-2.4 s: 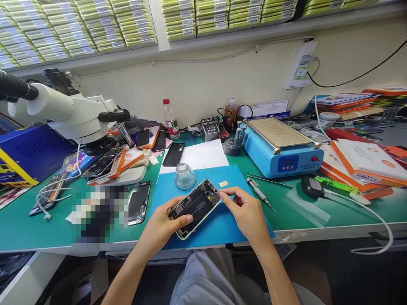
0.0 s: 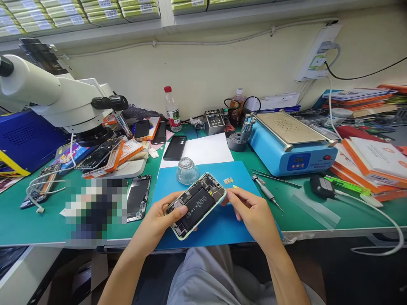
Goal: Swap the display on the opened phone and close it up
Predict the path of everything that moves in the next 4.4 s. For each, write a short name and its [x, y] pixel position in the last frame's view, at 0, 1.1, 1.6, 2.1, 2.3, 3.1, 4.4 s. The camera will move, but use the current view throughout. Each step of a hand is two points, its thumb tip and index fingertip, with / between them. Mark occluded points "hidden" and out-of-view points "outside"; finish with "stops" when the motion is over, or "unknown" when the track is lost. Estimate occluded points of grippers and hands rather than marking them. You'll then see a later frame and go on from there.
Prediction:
opened phone body with exposed battery: [195, 206] [179, 195] [180, 202] [185, 205] [186, 206] [191, 219] [194, 200]
left hand: [189, 205]/[193, 192] [171, 192]/[178, 172] [176, 202]/[183, 181] [181, 207]/[188, 192] [184, 208]/[191, 193] [186, 222]/[192, 191] [196, 221]/[198, 182]
right hand: [227, 191]/[222, 197] [226, 189]/[222, 188] [227, 192]/[221, 189] [216, 201]/[214, 207] [210, 213]/[209, 214] [212, 206]/[212, 221] [227, 190]/[231, 213]

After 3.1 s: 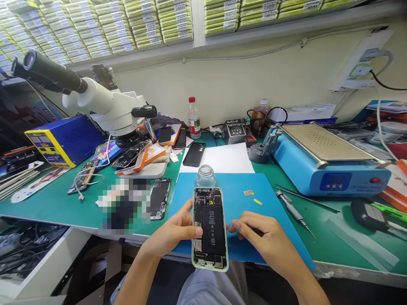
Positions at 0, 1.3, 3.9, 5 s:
opened phone body with exposed battery: [210, 229] [211, 210] stops
left hand: [206, 231]/[211, 201] [214, 233]/[217, 192] [191, 209]/[199, 206] [189, 216]/[195, 213]
right hand: [233, 219]/[231, 235] [249, 205]/[251, 230] [248, 197]/[254, 225] [245, 196]/[250, 219]

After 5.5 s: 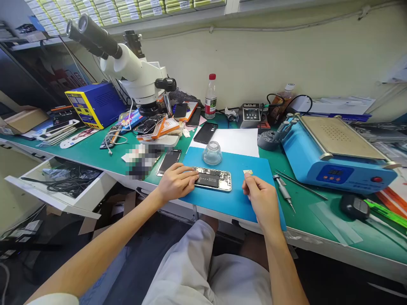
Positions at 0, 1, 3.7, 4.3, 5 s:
left hand: [195, 178]/[199, 177] [194, 179]/[201, 176] [204, 237]/[209, 237] [188, 207]/[193, 206] [204, 182]/[209, 173]
right hand: [244, 171]/[244, 190] [244, 177]/[245, 200] [253, 172]/[254, 195] [254, 171]/[255, 192] [256, 174]/[252, 198]

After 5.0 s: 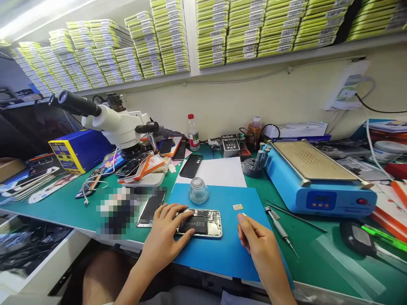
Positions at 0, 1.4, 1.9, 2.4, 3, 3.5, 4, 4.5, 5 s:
black phone display panel: [151, 208] [151, 208] [143, 219] [169, 208] [197, 197] stops
left hand: [189, 225]/[193, 214] [129, 242]/[125, 236] [137, 231]/[119, 224] unknown

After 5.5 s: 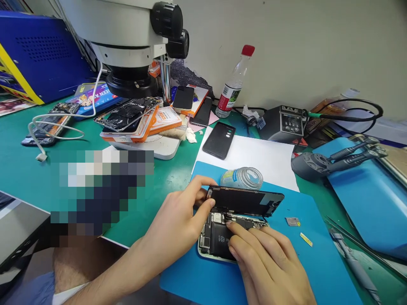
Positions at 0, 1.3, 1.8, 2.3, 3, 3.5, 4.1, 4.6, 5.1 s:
black phone display panel: [245, 202] [249, 208] [249, 209] stops
left hand: [212, 199]/[218, 189] [211, 202]/[220, 193] stops
right hand: [246, 245]/[229, 242] [249, 242]/[233, 240] [249, 243]/[233, 242] [246, 242]/[230, 239] [251, 246]/[236, 241] [245, 241]/[230, 236] [246, 239]/[230, 237] [239, 241]/[227, 237] [255, 247]/[238, 244]

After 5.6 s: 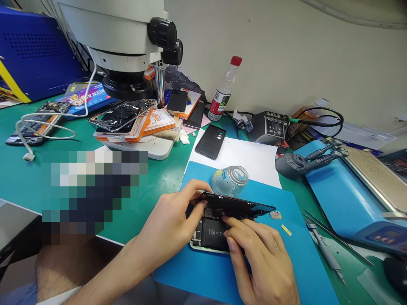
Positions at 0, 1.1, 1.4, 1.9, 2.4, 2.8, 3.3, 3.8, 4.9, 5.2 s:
left hand: [203, 200]/[211, 194] [201, 200]/[211, 194] [202, 199]/[211, 193] [203, 200]/[210, 193] [203, 201]/[208, 195] [202, 200]/[208, 196] [203, 201]/[207, 195] [202, 201]/[208, 194] [207, 194]/[201, 193] [207, 191]/[198, 198]
right hand: [238, 235]/[225, 232] [234, 230]/[221, 230] [235, 231]/[221, 231] [250, 241]/[235, 242] [273, 236]/[259, 236] [265, 232]/[254, 232] [259, 231]/[249, 231] [255, 233]/[244, 231] [345, 247]/[320, 245] [330, 239]/[310, 238]

